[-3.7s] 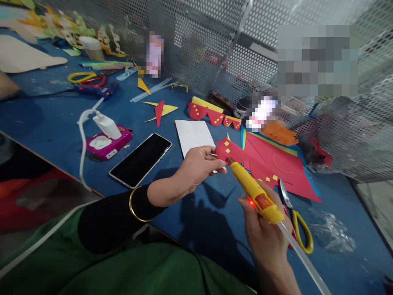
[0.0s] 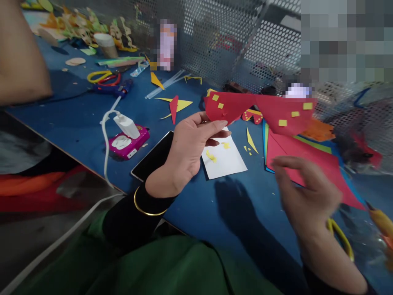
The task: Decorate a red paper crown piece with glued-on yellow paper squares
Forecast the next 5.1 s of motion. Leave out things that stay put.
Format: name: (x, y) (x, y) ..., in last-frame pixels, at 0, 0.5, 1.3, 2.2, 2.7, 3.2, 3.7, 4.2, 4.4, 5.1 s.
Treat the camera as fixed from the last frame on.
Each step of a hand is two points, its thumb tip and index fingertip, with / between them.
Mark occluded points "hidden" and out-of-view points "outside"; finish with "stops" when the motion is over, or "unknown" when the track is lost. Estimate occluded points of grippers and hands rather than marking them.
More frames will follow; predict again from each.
red paper crown piece with yellow squares: (258, 107) (252, 100) (254, 101) (252, 105) (252, 109) (249, 114) (279, 138) (284, 147) (281, 148) (281, 149)
small yellow paper square: hidden hidden hidden hidden hidden hidden (266, 171) (266, 163) (263, 164) (263, 162)
left hand: (229, 121)/(223, 119) (224, 117)/(221, 116) (224, 120)/(218, 118) (225, 121)/(220, 120) (227, 122)/(222, 121) (229, 125)/(224, 125) (255, 143)/(249, 142) (263, 156)/(260, 152) stops
right hand: (309, 243)/(293, 229) (217, 163)/(217, 164) (211, 154)/(210, 154) (217, 150)/(214, 147) (219, 152)/(217, 155) (222, 159)/(221, 157) (272, 171)/(270, 171) (272, 167)/(273, 164) (268, 167)/(269, 164) (267, 163)/(265, 162)

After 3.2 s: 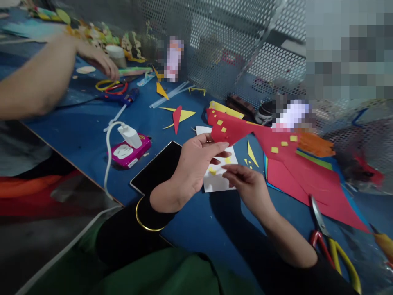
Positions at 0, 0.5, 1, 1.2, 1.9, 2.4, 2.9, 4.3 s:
red paper crown piece with yellow squares: (253, 132) (283, 157) (287, 165) (283, 166) (284, 167) (283, 168) (287, 174) (282, 159)
small yellow paper square: hidden (269, 190) (269, 181) (265, 181) (265, 179) (278, 185) (272, 180) (242, 202)
left hand: (233, 141)/(227, 141) (258, 160)/(252, 159) (266, 173)/(262, 168) (263, 173)/(260, 169) (265, 175)/(261, 170) (264, 176)/(260, 172) (268, 182)/(265, 179) (260, 166)/(257, 164)
right hand: (224, 172)/(222, 170) (275, 191)/(273, 190) (275, 184)/(276, 181) (271, 184)/(271, 181) (270, 180)/(268, 179) (284, 189)/(277, 190) (276, 180)/(273, 184) (246, 201)/(246, 204)

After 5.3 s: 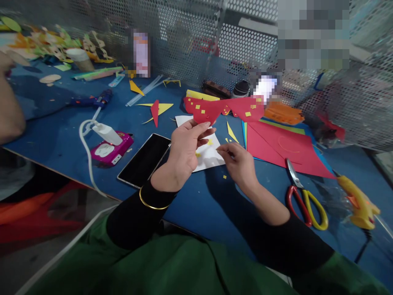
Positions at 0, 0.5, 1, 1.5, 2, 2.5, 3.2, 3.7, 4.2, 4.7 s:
red paper crown piece with yellow squares: (226, 106) (237, 116) (243, 126) (243, 129) (243, 131) (245, 131) (247, 136) stops
small yellow paper square: (225, 176) (223, 174) (231, 172) (231, 141) (230, 141) (234, 140) (233, 140) hidden hidden hidden
left hand: (212, 122)/(208, 121) (219, 130)/(217, 129) (224, 136)/(222, 135) (233, 143)/(231, 141) (232, 144)/(232, 143) (233, 145)/(232, 143) stops
right hand: (221, 151)/(216, 153) (225, 176)/(224, 176) (234, 168)/(235, 174) (236, 138)/(236, 144) (235, 139)/(235, 145) (237, 138)/(240, 141) (239, 164)/(238, 139) (231, 171)/(235, 139) (235, 175)/(238, 141) (232, 174)/(236, 140)

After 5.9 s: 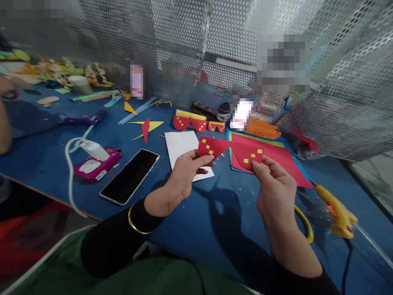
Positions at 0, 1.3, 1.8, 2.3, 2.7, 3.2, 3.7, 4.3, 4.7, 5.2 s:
red paper crown piece with yellow squares: (232, 147) (230, 150) (231, 149) (229, 149) (229, 150) (231, 151) (231, 151) (251, 145) (256, 155) (227, 119)
small yellow paper square: (211, 152) hidden (210, 153) (208, 153) (208, 154) (209, 155) (218, 151) (228, 146) hidden hidden
left hand: (215, 155)/(213, 153) (213, 153)/(210, 155) (216, 156)/(210, 156) (216, 157)/(213, 158) (216, 157)/(213, 160) (218, 157)/(214, 159) (214, 151)/(213, 156) (200, 121)/(202, 146) (251, 152)/(251, 162) (249, 146)/(262, 148)
right hand: (253, 161)/(258, 157) (251, 162)/(259, 157) (253, 162)/(260, 157) (252, 161)/(257, 156) (244, 162)/(255, 154) (244, 163)/(256, 155) (246, 163)/(258, 155) (266, 155)/(278, 150) (261, 165)/(268, 155) (263, 170)/(264, 164)

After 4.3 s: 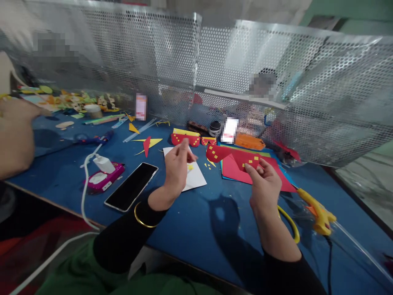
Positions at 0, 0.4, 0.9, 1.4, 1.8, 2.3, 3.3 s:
red paper crown piece with yellow squares: (233, 155) (238, 162) (214, 134) (212, 139) (187, 136) (186, 142) (181, 141)
left hand: (189, 138)/(192, 156) (232, 160)/(233, 168) (228, 155)/(239, 156) (207, 139)/(209, 140) (188, 129)/(191, 129) (186, 138)/(189, 138) (183, 141)/(185, 137)
right hand: (245, 162)/(255, 158) (241, 170)/(249, 163) (246, 175)/(248, 171) (235, 180)/(237, 176) (229, 186)/(230, 181) (226, 189)/(226, 184) (224, 191)/(224, 186)

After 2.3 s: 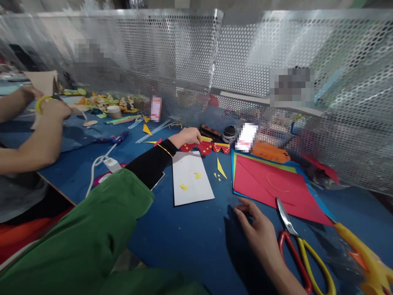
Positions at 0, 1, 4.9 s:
right hand: (237, 208)/(237, 200) (234, 209)/(235, 203) (289, 253)/(285, 235)

